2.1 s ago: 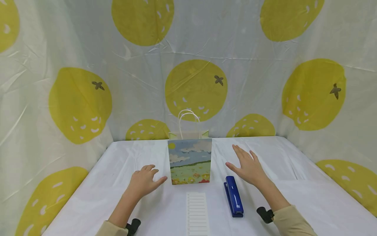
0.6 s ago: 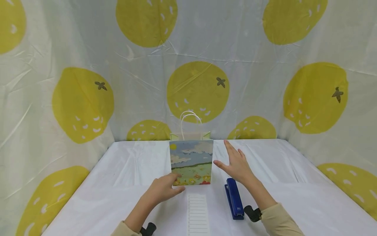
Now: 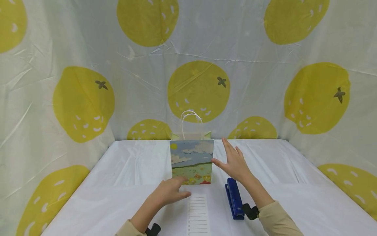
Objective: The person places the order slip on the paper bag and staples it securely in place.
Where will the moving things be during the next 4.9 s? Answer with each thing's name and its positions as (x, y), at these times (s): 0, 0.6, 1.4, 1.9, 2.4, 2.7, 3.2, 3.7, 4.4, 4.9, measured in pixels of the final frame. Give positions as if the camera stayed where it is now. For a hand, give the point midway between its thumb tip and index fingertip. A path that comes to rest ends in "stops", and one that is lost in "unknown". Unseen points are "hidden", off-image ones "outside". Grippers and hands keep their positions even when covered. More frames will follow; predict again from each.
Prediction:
white lined order slip: (199, 216) (199, 216) (199, 216) (199, 216) (199, 214) (199, 214) (197, 215) (192, 213) (188, 197) (193, 180)
left hand: (193, 188) (196, 193) (196, 201) (198, 201) (198, 202) (198, 203) (197, 205) (194, 197) (193, 177) (192, 167)

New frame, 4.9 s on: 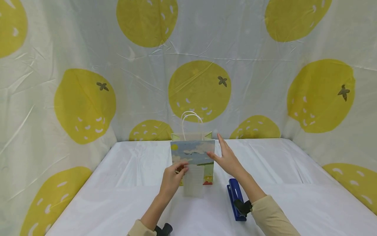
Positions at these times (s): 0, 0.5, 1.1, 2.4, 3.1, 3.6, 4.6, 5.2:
white lined order slip: (194, 181) (191, 170) (192, 166) (191, 160) (192, 159) stops
left hand: (193, 167) (192, 160) (191, 153) (190, 146) (191, 146) (190, 146) (186, 144) (185, 141)
right hand: (216, 143) (215, 142) (211, 139) (204, 138) (205, 143) (205, 143) (205, 145) (207, 146)

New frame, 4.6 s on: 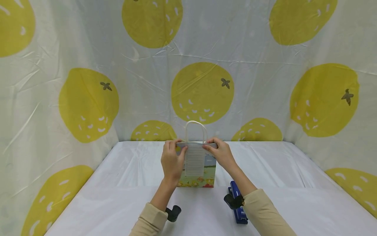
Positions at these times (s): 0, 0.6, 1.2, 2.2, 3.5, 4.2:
left hand: (188, 145) (188, 142) (191, 141) (195, 150) stops
right hand: (208, 146) (209, 147) (210, 148) (212, 150) (223, 146) (235, 155)

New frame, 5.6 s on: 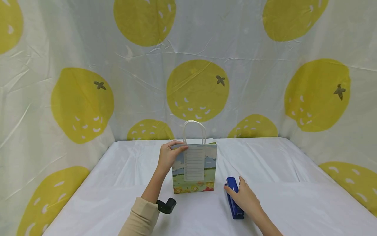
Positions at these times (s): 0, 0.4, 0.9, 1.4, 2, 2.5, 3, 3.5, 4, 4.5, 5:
blue stapler: (234, 198) (234, 198) (234, 198) (234, 197) (238, 186) (242, 178) (241, 169) (240, 159) (240, 153) (238, 148) (236, 146)
right hand: (237, 183) (237, 191) (238, 199) (240, 198) (241, 187) (247, 180) (244, 169) (247, 161) (250, 154) (249, 145) (250, 143)

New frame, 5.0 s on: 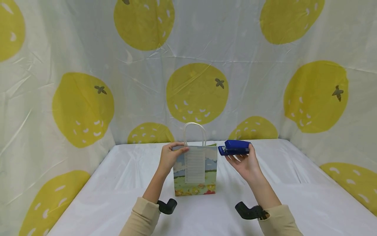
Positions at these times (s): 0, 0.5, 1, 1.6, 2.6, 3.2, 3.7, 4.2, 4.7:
blue stapler: (236, 147) (234, 142) (232, 133) (225, 128) (210, 127) (203, 130) (200, 133) (199, 133) (195, 137)
right hand: (250, 145) (239, 137) (236, 128) (226, 125) (211, 127) (208, 129) (204, 132) (202, 132) (199, 134)

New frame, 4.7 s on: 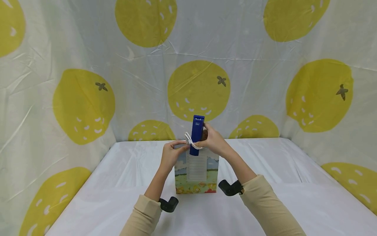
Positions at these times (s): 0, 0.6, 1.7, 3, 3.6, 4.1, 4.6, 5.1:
left hand: (193, 145) (194, 145) (194, 146) (199, 153) (200, 154) (200, 151) stops
right hand: (200, 133) (200, 133) (200, 133) (201, 133) (200, 142) (199, 148) stops

